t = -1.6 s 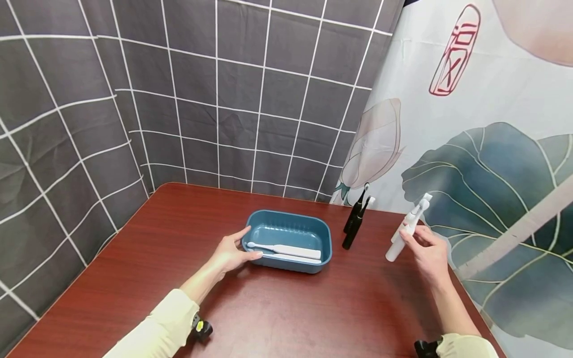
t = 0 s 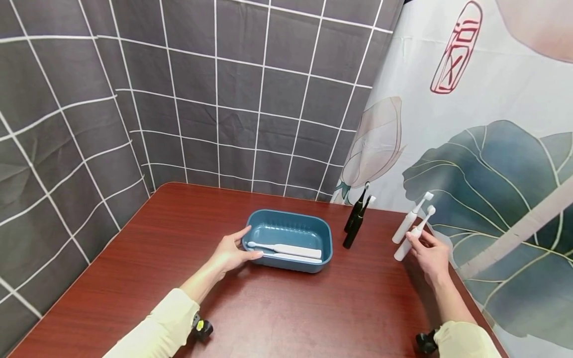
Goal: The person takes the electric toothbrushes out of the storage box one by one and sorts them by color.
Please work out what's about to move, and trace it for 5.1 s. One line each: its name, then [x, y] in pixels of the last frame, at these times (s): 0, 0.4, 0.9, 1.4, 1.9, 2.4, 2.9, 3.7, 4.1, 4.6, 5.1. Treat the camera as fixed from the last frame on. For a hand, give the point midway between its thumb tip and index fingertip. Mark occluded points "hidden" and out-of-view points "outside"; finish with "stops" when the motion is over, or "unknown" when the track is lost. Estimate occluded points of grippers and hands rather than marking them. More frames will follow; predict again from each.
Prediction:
white electric toothbrush: [286, 249] [286, 249] [286, 249] [286, 249] [286, 249] [286, 249] [285, 248] [286, 245] [287, 239] [297, 219] [325, 215]
right hand: [418, 232] [415, 233] [435, 232] [390, 231] [316, 231] [290, 238] [286, 244] [284, 248] [286, 240] [299, 220] [326, 214]

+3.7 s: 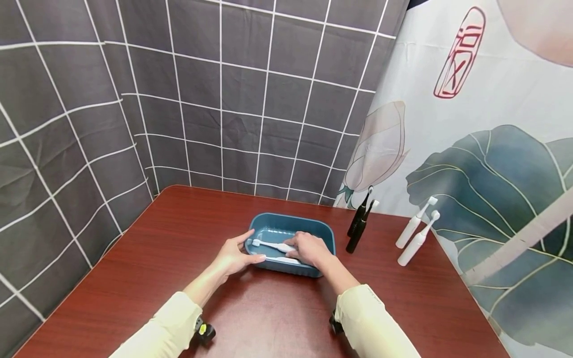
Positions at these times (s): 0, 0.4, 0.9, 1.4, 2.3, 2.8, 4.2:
white electric toothbrush: [288, 249] [290, 243] [300, 222] [328, 219] [376, 230] [394, 233] [425, 255]
right hand: [287, 251] [289, 243] [302, 224] [330, 217] [379, 230] [399, 233] [428, 252]

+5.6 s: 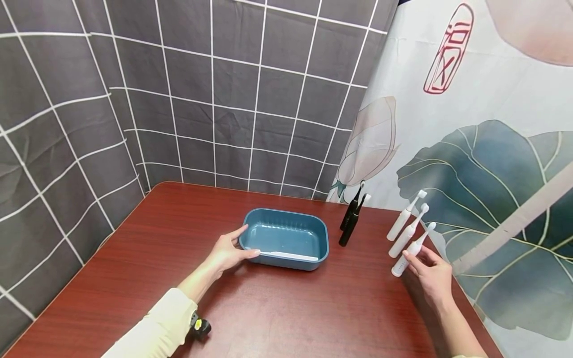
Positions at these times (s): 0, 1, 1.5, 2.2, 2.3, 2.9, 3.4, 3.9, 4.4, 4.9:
white electric toothbrush: [285, 256] [285, 256] [285, 256] [285, 256] [285, 256] [285, 256] [285, 256] [281, 253] [280, 251] [285, 242]
right hand: [414, 249] [398, 242] [316, 229] [290, 235] [288, 236] [278, 244] [276, 249] [275, 255] [275, 255] [282, 245]

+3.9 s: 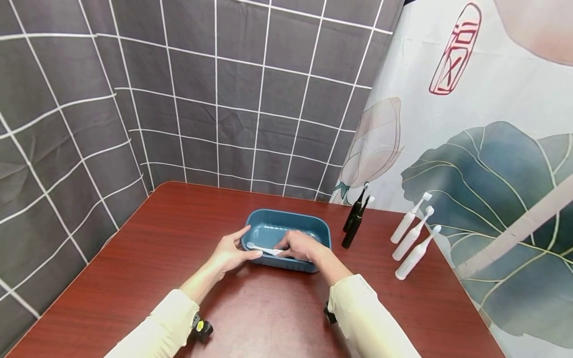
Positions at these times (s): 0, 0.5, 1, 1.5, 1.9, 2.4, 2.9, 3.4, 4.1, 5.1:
white electric toothbrush: [283, 255] [283, 252] [288, 244] [299, 237] [307, 226] [344, 213] [388, 225] [416, 249] [425, 267] [420, 273]
right hand: [277, 257] [277, 256] [284, 247] [295, 235] [306, 221] [344, 210] [391, 224] [419, 247] [427, 264] [424, 270]

